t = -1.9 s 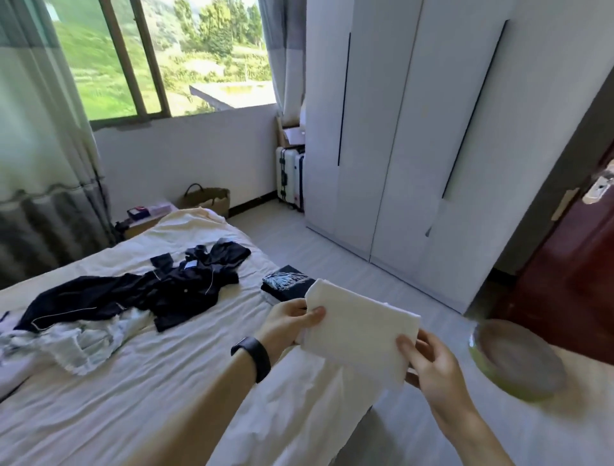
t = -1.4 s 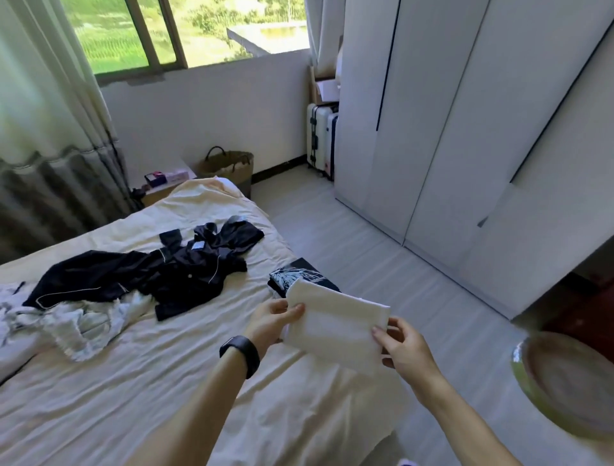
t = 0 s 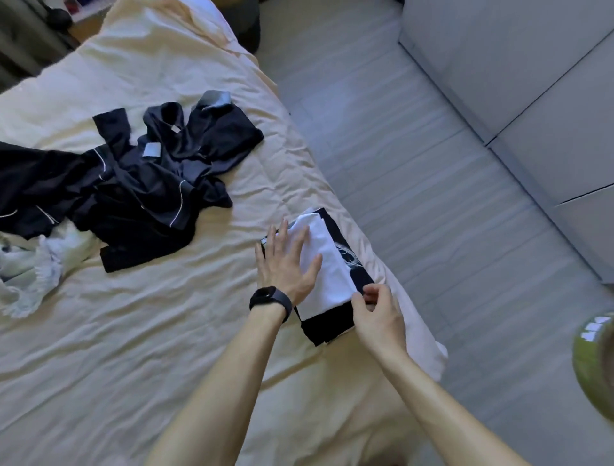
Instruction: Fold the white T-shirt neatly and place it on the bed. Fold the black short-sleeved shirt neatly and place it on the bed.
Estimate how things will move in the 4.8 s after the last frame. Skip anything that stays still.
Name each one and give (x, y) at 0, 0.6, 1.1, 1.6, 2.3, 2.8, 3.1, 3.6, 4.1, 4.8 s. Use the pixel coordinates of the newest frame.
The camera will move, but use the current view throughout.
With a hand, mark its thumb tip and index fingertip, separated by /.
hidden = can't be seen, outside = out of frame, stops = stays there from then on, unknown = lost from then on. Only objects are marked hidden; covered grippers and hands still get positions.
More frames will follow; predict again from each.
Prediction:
folded white T-shirt: (321, 267) (315, 266) (320, 264) (323, 263) (305, 263) (305, 263) (305, 263) (305, 263) (305, 263) hidden
black short-sleeved shirt with blue cuffs: (200, 142) (200, 142) (200, 142) (200, 142) (200, 142) (197, 141) (148, 146) outside outside hidden
left hand: (318, 254)/(303, 225) (320, 255)/(309, 234) (324, 250)/(315, 227) (326, 249)/(314, 226) (215, 222)/(203, 200) (211, 166)/(201, 168) (68, 118)/(85, 123) unknown
right hand: (357, 294)/(363, 291) (335, 271)/(340, 249) (340, 269)/(346, 248) (341, 270)/(344, 245) (275, 254)/(276, 232) (274, 255)/(272, 233) (272, 254)/(275, 236) outside unknown

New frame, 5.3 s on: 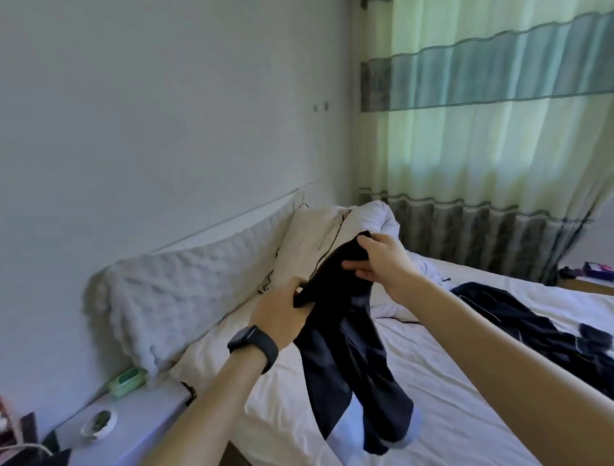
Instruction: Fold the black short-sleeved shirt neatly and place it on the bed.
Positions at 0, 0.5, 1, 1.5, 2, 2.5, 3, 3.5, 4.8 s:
black short-sleeved shirt with blue cuffs: (347, 341) (344, 268) (346, 245) (323, 212) (356, 207) (372, 221) (352, 225) (332, 237) (312, 281)
left hand: (312, 300)/(311, 289) (317, 196)/(319, 198) (325, 167)/(326, 172) (346, 150)/(347, 155) (363, 167)/(364, 159) (365, 172)/(365, 171) (350, 156)/(358, 161) (327, 182)/(323, 186) (311, 234)/(300, 236)
right hand: (360, 237)/(353, 241) (389, 232)/(389, 237) (385, 214)/(383, 218) (346, 194)/(347, 194) (388, 161)/(370, 149) (427, 164)/(420, 168) (419, 201)/(412, 186) (418, 205)/(412, 206) (377, 249)/(378, 266)

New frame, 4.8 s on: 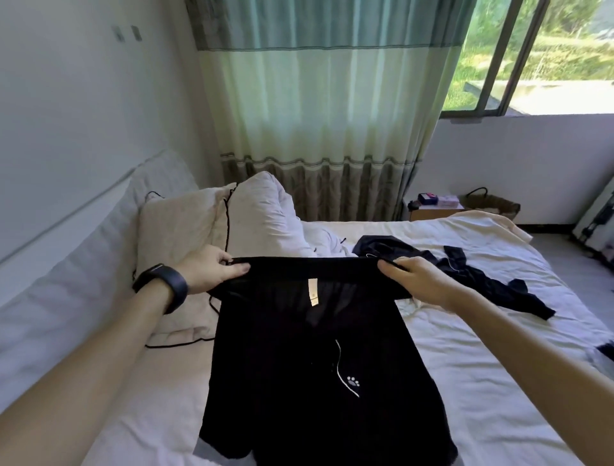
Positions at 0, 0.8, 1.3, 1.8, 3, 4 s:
black short-sleeved shirt with blue cuffs: (321, 375) outside outside outside (322, 412) (338, 434)
left hand: (251, 267)/(235, 279) (244, 438)/(256, 412) (283, 444)/(279, 432) outside (293, 460)/(278, 432) outside
right hand: (376, 264)/(382, 288) (397, 391)/(387, 390) (484, 446)/(474, 450) outside outside outside

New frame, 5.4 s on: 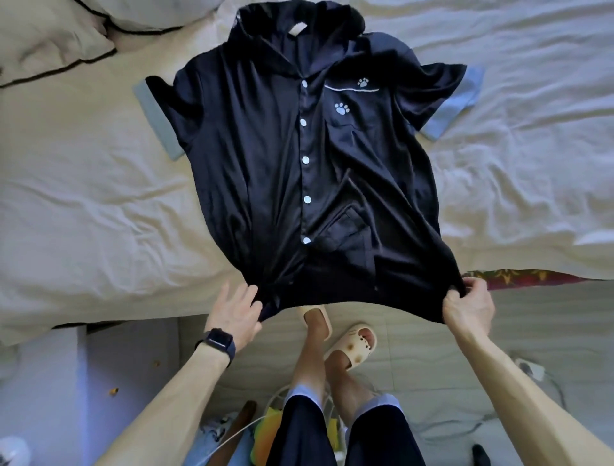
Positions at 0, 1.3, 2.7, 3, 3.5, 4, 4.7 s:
black short-sleeved shirt with blue cuffs: (312, 168) (313, 173) (314, 172) (314, 171) (320, 153) (316, 138) (318, 133)
left hand: (258, 319)/(254, 301) (251, 305)/(249, 303) (239, 84)/(223, 58) (235, 60)/(232, 55) (259, 39)/(250, 35) (248, 21)/(240, 11) outside/(245, 5)
right hand: (454, 291)/(459, 284) (404, 264)/(423, 264) (371, 64)/(387, 49) (374, 44)/(383, 47) (388, 27)/(396, 14) outside outside/(382, 8)

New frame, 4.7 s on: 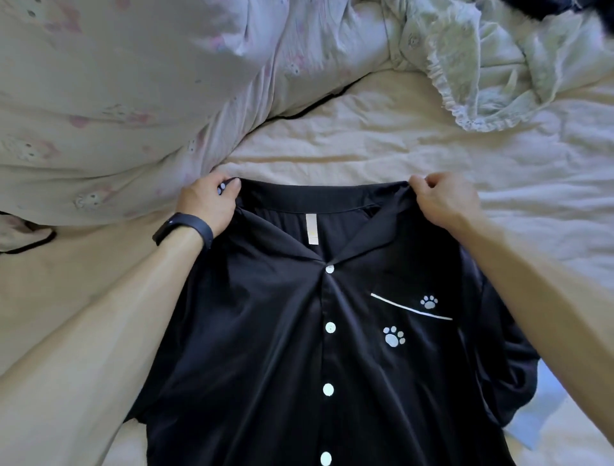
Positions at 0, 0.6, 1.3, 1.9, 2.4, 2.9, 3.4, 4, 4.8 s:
black short-sleeved shirt with blue cuffs: (328, 341) (326, 347) (327, 347) (332, 365) (332, 365) (332, 405) (341, 404) (342, 414) (336, 422)
left hand: (235, 179)/(234, 185) (245, 198)/(238, 199) (235, 210)/(231, 205) (261, 361)/(234, 323) outside outside outside outside outside
right hand: (414, 176)/(424, 206) (400, 196)/(419, 182) (396, 208)/(402, 198) (417, 402)/(458, 366) outside outside outside outside outside

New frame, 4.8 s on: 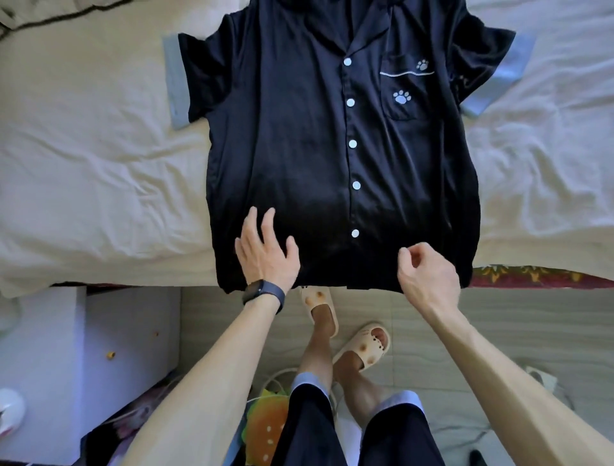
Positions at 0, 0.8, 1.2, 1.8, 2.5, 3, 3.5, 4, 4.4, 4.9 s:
black short-sleeved shirt with blue cuffs: (345, 139) (345, 139) (335, 132) (353, 120) (391, 107) (399, 108) (402, 106) (359, 130) (352, 135) (353, 129)
left hand: (291, 243)/(271, 214) (284, 198)/(277, 155) (373, 126)/(369, 95) (412, 73)/(410, 56) outside outside outside (408, 38)/(436, 25) outside outside
right hand: (405, 251)/(405, 258) (416, 165)/(441, 152) (486, 48)/(484, 82) (567, 29)/(565, 51) (586, 36)/(571, 66) (592, 42)/(584, 57) (578, 55)/(571, 70) (456, 93)/(460, 88) (489, 74)/(471, 98) (497, 83)/(481, 101)

